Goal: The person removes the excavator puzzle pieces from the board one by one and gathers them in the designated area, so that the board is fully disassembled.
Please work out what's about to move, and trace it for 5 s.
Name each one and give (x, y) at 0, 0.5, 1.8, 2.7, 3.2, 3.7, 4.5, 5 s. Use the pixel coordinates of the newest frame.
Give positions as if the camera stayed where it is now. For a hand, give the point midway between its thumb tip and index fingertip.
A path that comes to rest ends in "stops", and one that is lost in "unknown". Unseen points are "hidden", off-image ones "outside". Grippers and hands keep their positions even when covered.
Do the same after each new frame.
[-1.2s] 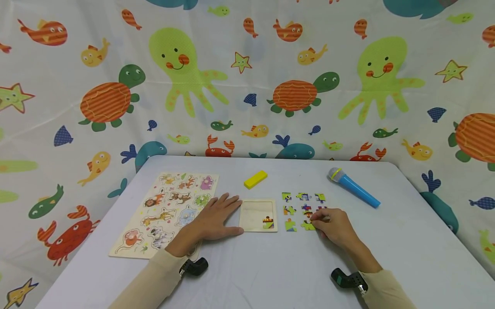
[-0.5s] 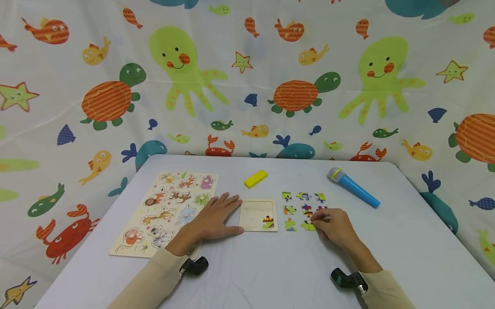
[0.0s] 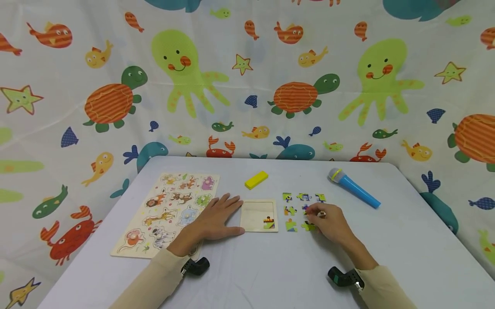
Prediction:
yellow-green excavator jigsaw piece: (269, 224) (269, 224) (269, 224) (269, 222) (270, 222) (270, 221) (273, 218) (290, 218)
right hand: (303, 216) (280, 216) (263, 223) (263, 223) (263, 223) (263, 223) (266, 215) (282, 216)

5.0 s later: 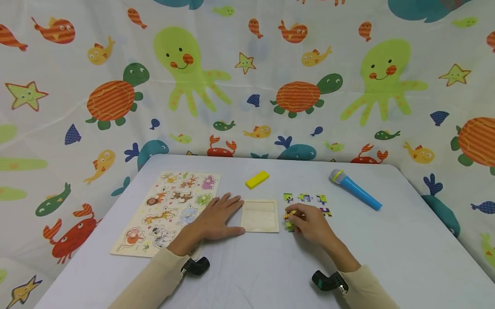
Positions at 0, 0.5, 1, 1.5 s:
yellow-green excavator jigsaw piece: (291, 219) (308, 222) (321, 223) hidden
right hand: (283, 217) (304, 218) (317, 219) unknown

